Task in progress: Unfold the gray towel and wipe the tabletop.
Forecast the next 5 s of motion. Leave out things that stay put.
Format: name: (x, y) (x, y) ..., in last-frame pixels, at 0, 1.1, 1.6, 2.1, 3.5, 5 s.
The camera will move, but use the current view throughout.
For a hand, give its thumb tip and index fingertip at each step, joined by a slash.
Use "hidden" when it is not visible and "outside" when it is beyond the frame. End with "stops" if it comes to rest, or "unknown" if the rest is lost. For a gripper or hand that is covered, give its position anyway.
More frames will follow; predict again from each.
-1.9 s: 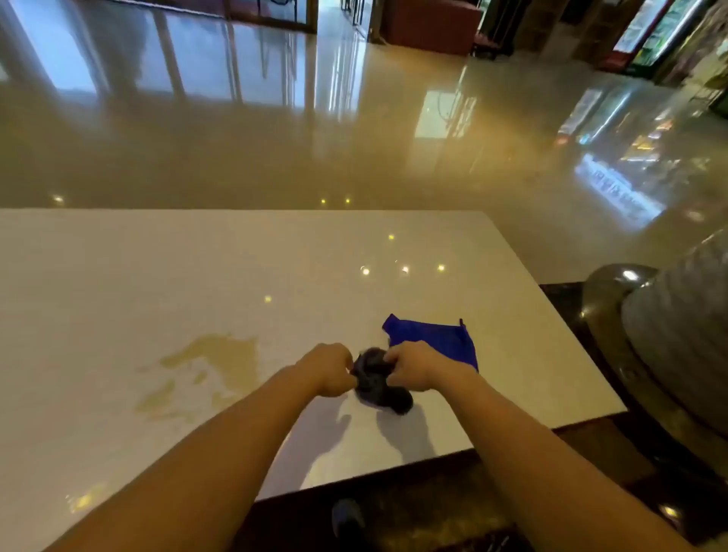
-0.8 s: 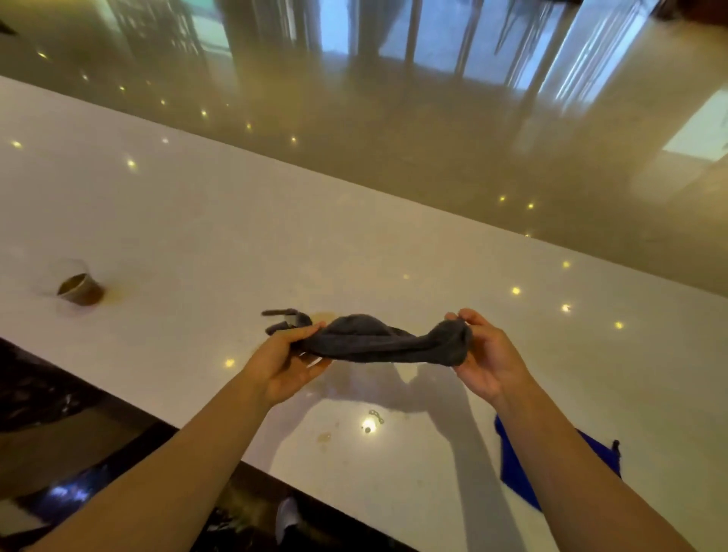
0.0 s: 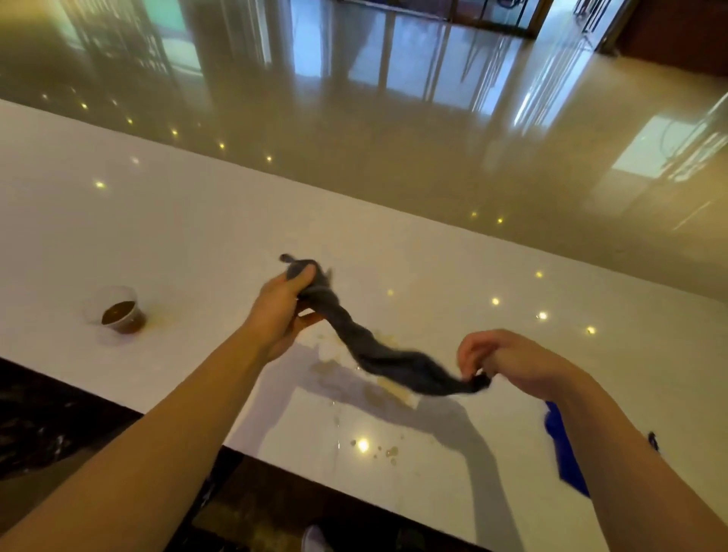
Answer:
gray towel: (375, 353) (441, 327) (399, 390) (372, 351) (388, 432) (327, 348)
left hand: (310, 271)/(322, 272) (381, 310)/(389, 314) (363, 305)/(345, 292) (368, 352)/(358, 322) (377, 430)/(370, 389) (318, 353)/(301, 325)
right hand: (491, 370)/(464, 368) (522, 262)/(493, 262) (484, 332)/(475, 333) (366, 327)/(370, 304) (393, 431)/(400, 392) (328, 352)/(330, 325)

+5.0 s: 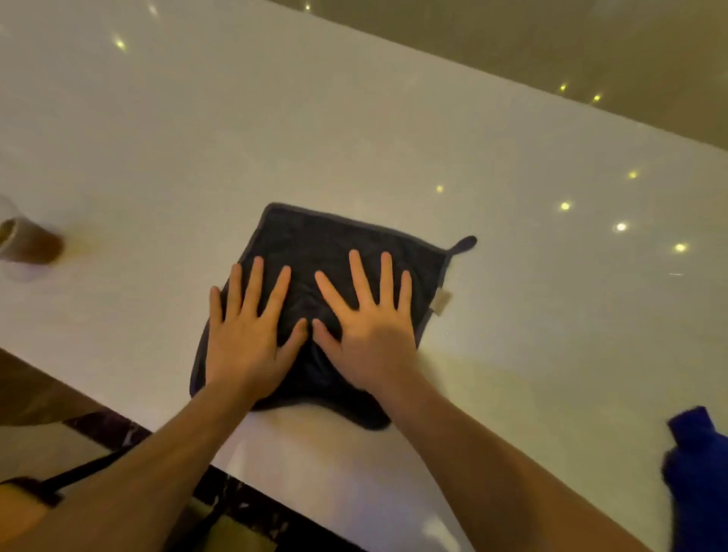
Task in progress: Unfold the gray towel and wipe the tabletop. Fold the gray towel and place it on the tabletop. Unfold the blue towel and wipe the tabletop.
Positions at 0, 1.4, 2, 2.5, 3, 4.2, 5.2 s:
gray towel: (318, 310) (615, 81) (413, 399) (431, 353) (442, 339) outside outside
blue towel: (700, 489) (700, 489) (700, 489) (700, 489) (700, 489) (700, 489) (670, 393)
left hand: (303, 317)/(282, 270) (503, 61)/(530, 66) (283, 459)/(294, 469) (363, 336)/(325, 351) (351, 344)/(340, 338) outside (652, 349)/(677, 333)
right hand: (318, 318)/(326, 272) outside outside (503, 421)/(542, 423) (515, 434)/(524, 442) outside outside

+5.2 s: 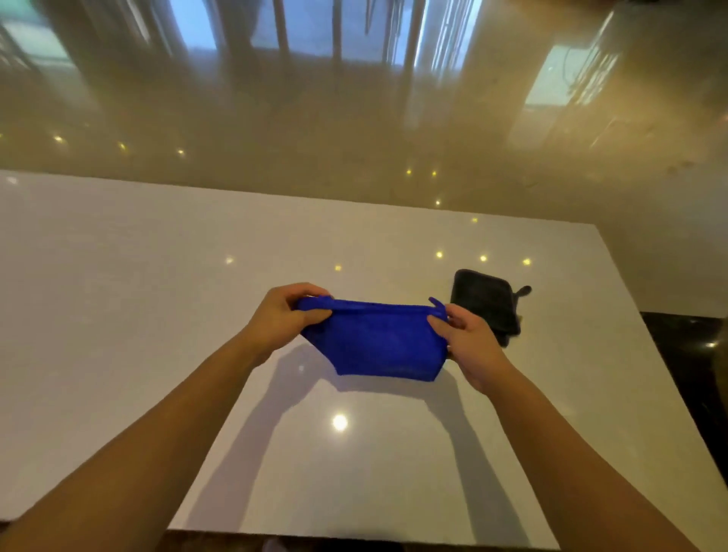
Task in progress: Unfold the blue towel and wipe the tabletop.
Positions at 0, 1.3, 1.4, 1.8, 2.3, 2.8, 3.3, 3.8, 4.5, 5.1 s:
blue towel: (378, 338) (232, 425) (232, 423) (242, 348) (200, 464) (167, 322) (278, 367) (276, 448) (290, 272) (268, 465)
left hand: (328, 315)/(333, 304) (215, 437)/(221, 414) (237, 421)/(227, 386) (236, 342)/(225, 315) (186, 483)/(175, 442) (157, 312)/(135, 293) (276, 367)/(263, 334) (277, 445)/(269, 397) (286, 278)/(273, 254) (254, 508)/(245, 444)
right hand: (430, 318)/(425, 313) (278, 444)/(279, 414) (241, 423)/(248, 384) (245, 339)/(259, 307) (184, 482)/(214, 442) (165, 316)/(173, 289) (282, 374)/(302, 340) (281, 442)/(300, 400) (293, 275)/(305, 254) (269, 506)/(301, 449)

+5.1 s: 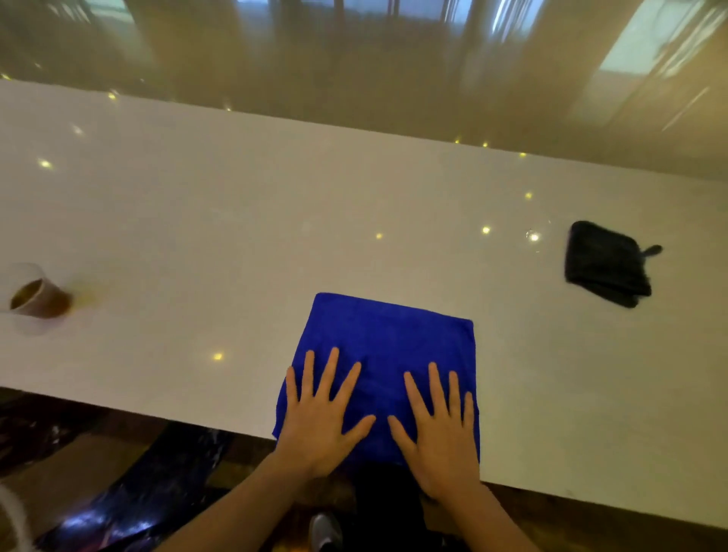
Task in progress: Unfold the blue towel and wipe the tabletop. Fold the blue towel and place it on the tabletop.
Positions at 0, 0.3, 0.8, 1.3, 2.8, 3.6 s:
blue towel: (383, 381) (381, 371) (377, 372) (377, 355) (484, 278) (649, 318)
left hand: (374, 416)/(357, 361) (286, 478)/(298, 441) (281, 414)/(300, 404) (292, 336)/(307, 339) (490, 288)/(511, 268) (609, 328)/(610, 314)
right hand: (389, 417)/(410, 372) (418, 471)/(429, 434) (459, 444)/(444, 436) (473, 379)/(462, 372) (512, 239)/(481, 252) (674, 339)/(665, 336)

